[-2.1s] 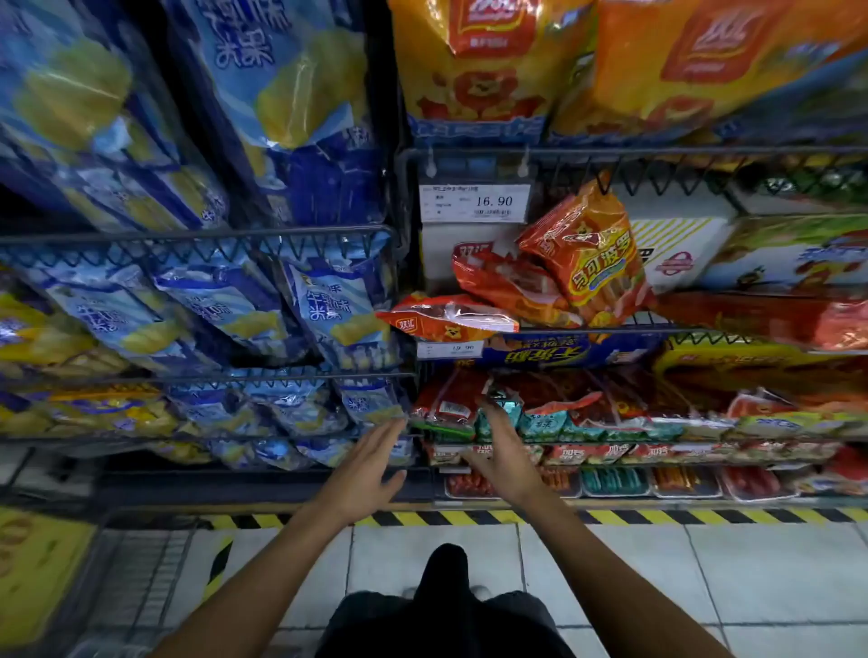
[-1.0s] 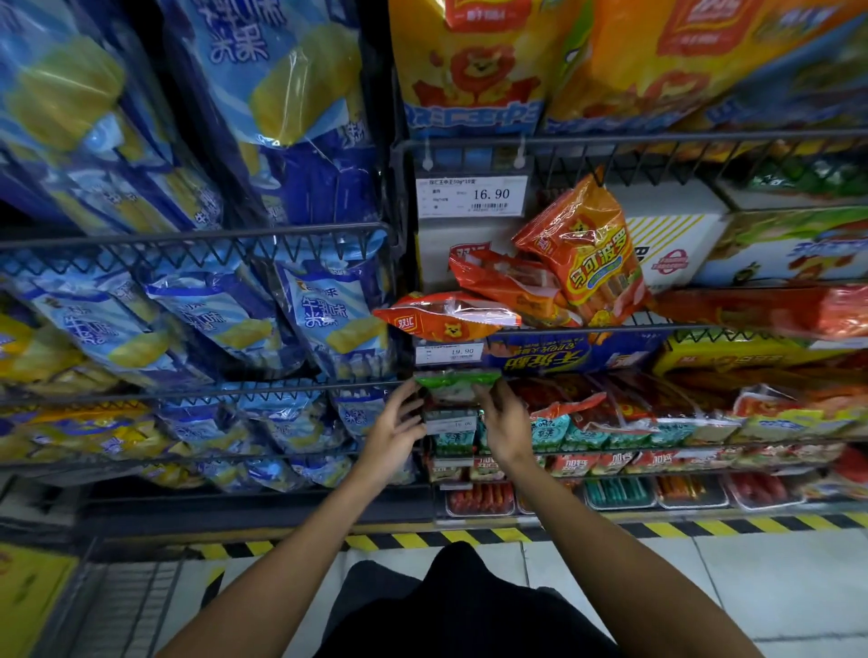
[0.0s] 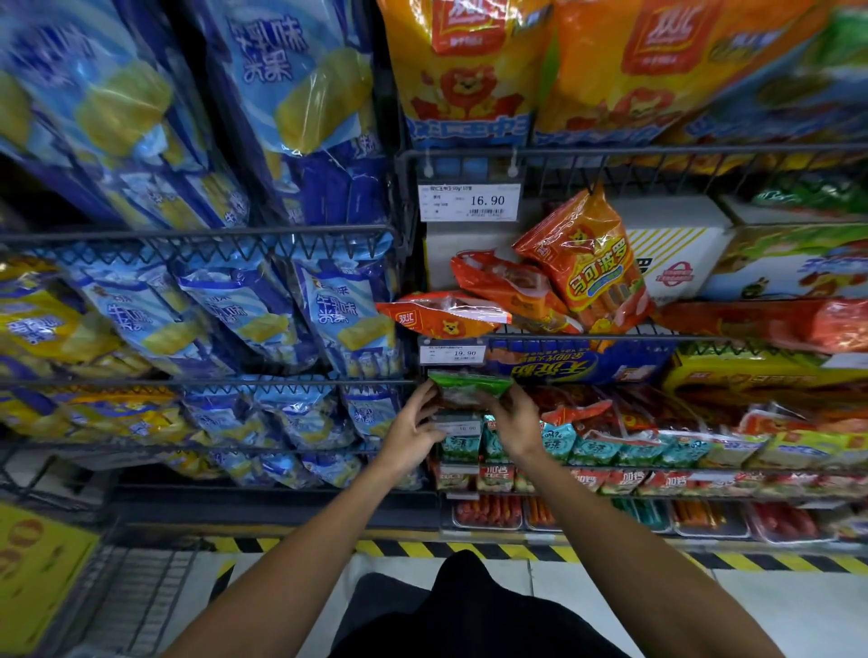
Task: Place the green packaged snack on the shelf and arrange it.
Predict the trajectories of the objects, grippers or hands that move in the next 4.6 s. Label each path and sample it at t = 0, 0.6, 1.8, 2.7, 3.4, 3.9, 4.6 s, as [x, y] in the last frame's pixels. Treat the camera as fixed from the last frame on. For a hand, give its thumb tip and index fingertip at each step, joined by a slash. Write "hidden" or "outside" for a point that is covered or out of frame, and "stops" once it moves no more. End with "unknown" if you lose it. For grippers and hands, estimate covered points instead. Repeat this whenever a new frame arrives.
red sausage pack with green end: [469, 392] [459, 401] [441, 439] [467, 386] [463, 383] stops
left hand: [443, 432]/[432, 381] [418, 442]/[388, 394] [438, 438]/[422, 403] [443, 430]/[434, 377] [445, 423]/[434, 381] [452, 432]/[456, 382] [529, 441]/[533, 389]
right hand: [480, 396]/[490, 397] [496, 408]/[505, 436] [453, 448]/[470, 410] [483, 392]/[498, 368] [495, 375]/[485, 395] [472, 420]/[489, 380] [574, 422]/[581, 393]

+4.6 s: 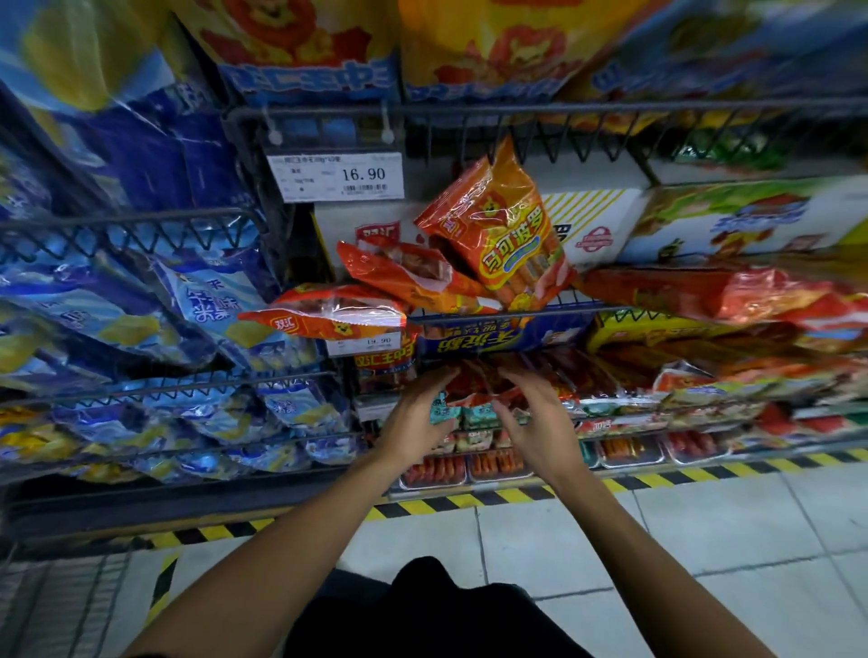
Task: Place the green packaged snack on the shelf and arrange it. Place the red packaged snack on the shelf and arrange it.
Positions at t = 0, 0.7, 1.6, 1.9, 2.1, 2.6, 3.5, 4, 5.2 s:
red sausage pack: [473, 385] [472, 382] [475, 373] [474, 350] [465, 348] [457, 347] stops
red sausage pack: [518, 376] [518, 376] [518, 376] [518, 376] [518, 376] [518, 376] [518, 376] [518, 376] [538, 372]
left hand: [455, 423]/[457, 369] [434, 378]/[435, 355] [444, 386]/[437, 360] [443, 386]/[435, 376] [439, 391]/[432, 374] [447, 393]/[424, 353] [445, 396]/[426, 352] [459, 442]/[464, 395] [521, 371]/[522, 362]
right hand: [496, 404]/[503, 372] [477, 412]/[491, 360] [493, 391]/[490, 362] [488, 379]/[491, 369] [487, 369]/[489, 370] [483, 342]/[488, 359] [476, 360]/[474, 355] [538, 440]/[540, 400] [554, 390]/[550, 346]

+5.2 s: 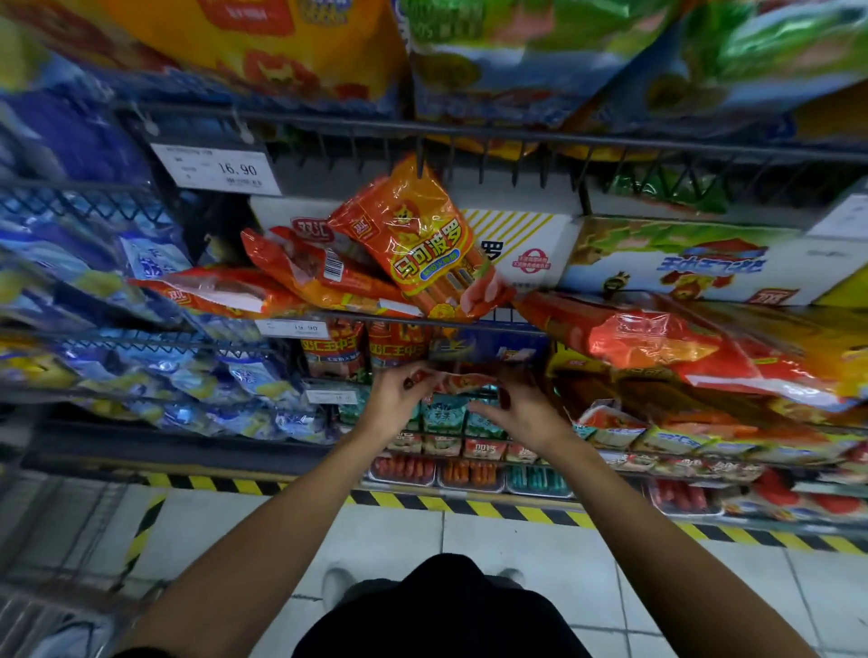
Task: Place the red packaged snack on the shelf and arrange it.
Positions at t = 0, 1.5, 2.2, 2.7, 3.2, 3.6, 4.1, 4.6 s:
red sausage pack: [458, 384] [464, 353] stops
left hand: [438, 379]/[442, 371] [455, 393]/[434, 360] [439, 399]/[429, 353] [454, 428]/[457, 380] [501, 432]/[507, 382] [505, 430]/[520, 398] [513, 396]/[516, 379] [514, 434]/[489, 390]
right hand: [467, 404]/[481, 361] [480, 352]/[488, 355] [498, 363]/[499, 344] [514, 392]/[518, 367] [541, 442]/[551, 397] [557, 446]/[562, 400] [551, 415]/[566, 366] [530, 427]/[536, 412]

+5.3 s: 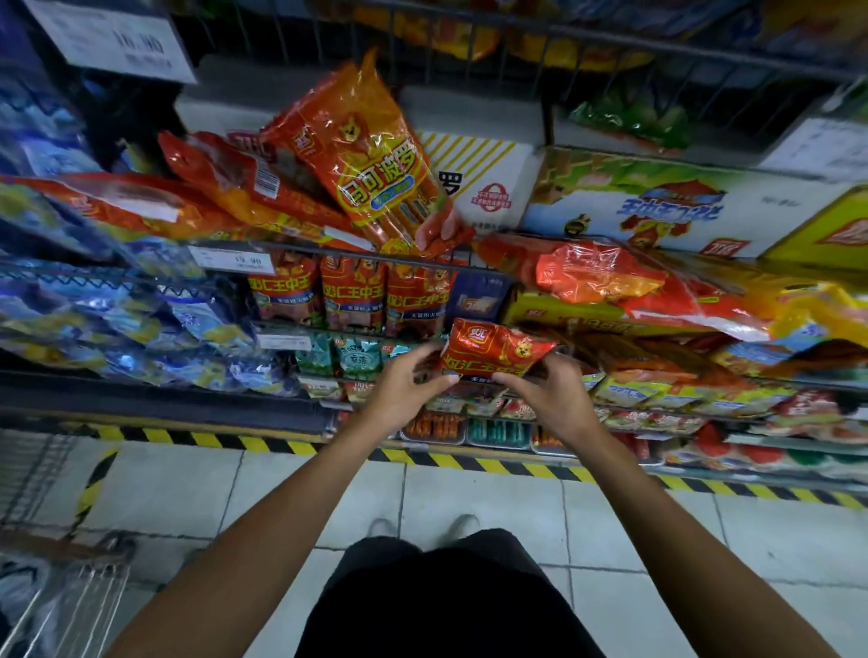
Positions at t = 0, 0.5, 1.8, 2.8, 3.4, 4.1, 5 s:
red sausage pack: [491, 353] [496, 320] [495, 301] [483, 297] [489, 299] [485, 306] [485, 306]
left hand: [453, 378]/[445, 345] [462, 339]/[454, 313] [477, 352]/[456, 306] [480, 345]/[451, 302] [476, 373]/[488, 320] [513, 397]/[525, 338] [547, 377]/[544, 343]
right hand: [496, 378]/[512, 355] [500, 339]/[512, 315] [512, 305]/[523, 302] [503, 309]/[515, 321] [505, 326]/[516, 318] [560, 398]/[589, 345] [589, 376]/[591, 340]

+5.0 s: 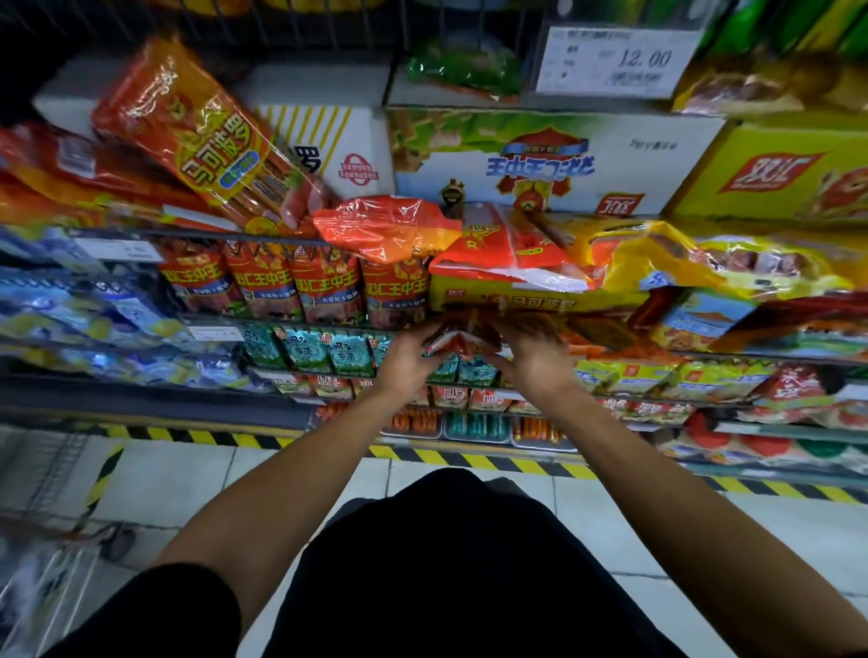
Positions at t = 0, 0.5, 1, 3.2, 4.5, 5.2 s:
red sausage pack: [464, 335] [453, 331] [427, 366] [467, 295] [457, 297] [454, 298]
left hand: [450, 355]/[448, 321] [437, 340]/[427, 313] [413, 339]/[415, 326] [428, 314]/[428, 303] [433, 337]/[423, 300] [418, 361]/[430, 305]
right hand: [486, 352]/[491, 315] [462, 348]/[477, 320] [451, 370]/[454, 343] [471, 308]/[490, 295] [491, 307]/[496, 308] [452, 324]/[489, 292]

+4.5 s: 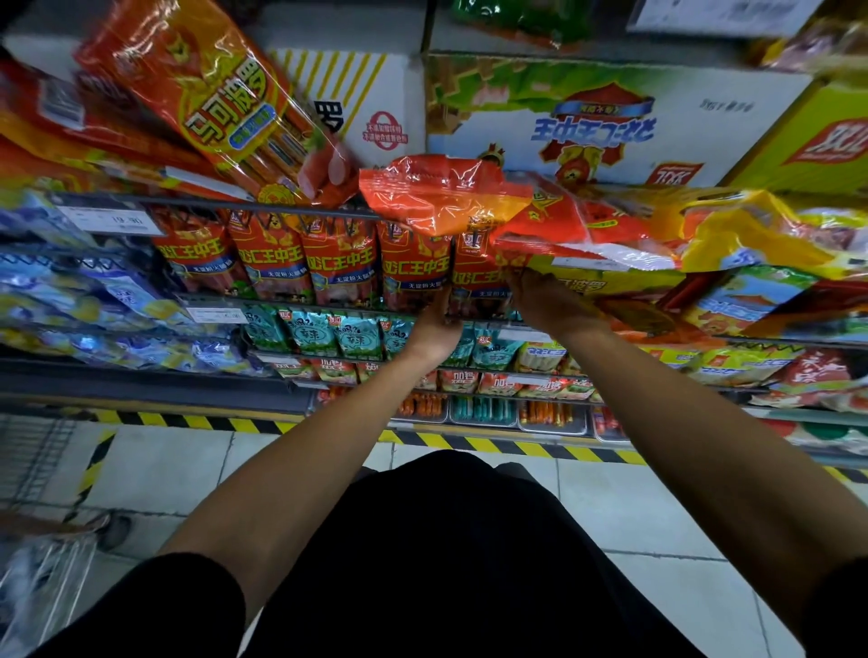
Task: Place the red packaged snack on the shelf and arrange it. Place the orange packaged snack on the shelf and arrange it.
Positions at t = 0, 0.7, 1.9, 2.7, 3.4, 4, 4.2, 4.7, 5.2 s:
orange sausage pack with blue end: [572, 314] [572, 314] [583, 322] [579, 322] [573, 329] [564, 324] [566, 321] [583, 293] [577, 282]
left hand: [457, 320]/[445, 280] [442, 346]/[455, 286] [559, 370]/[557, 311] [555, 364]/[544, 305] [564, 352]/[554, 307] [555, 356]/[540, 322] [543, 349]/[524, 319] [544, 327]/[536, 299] [544, 312]/[535, 290]
right hand: [521, 288]/[524, 289] [482, 306]/[521, 271] [602, 355]/[595, 294] [592, 340]/[589, 301] [597, 337]/[592, 310] [585, 345]/[583, 330] [583, 341]/[583, 325] [595, 319]/[602, 291] [594, 301]/[600, 297]

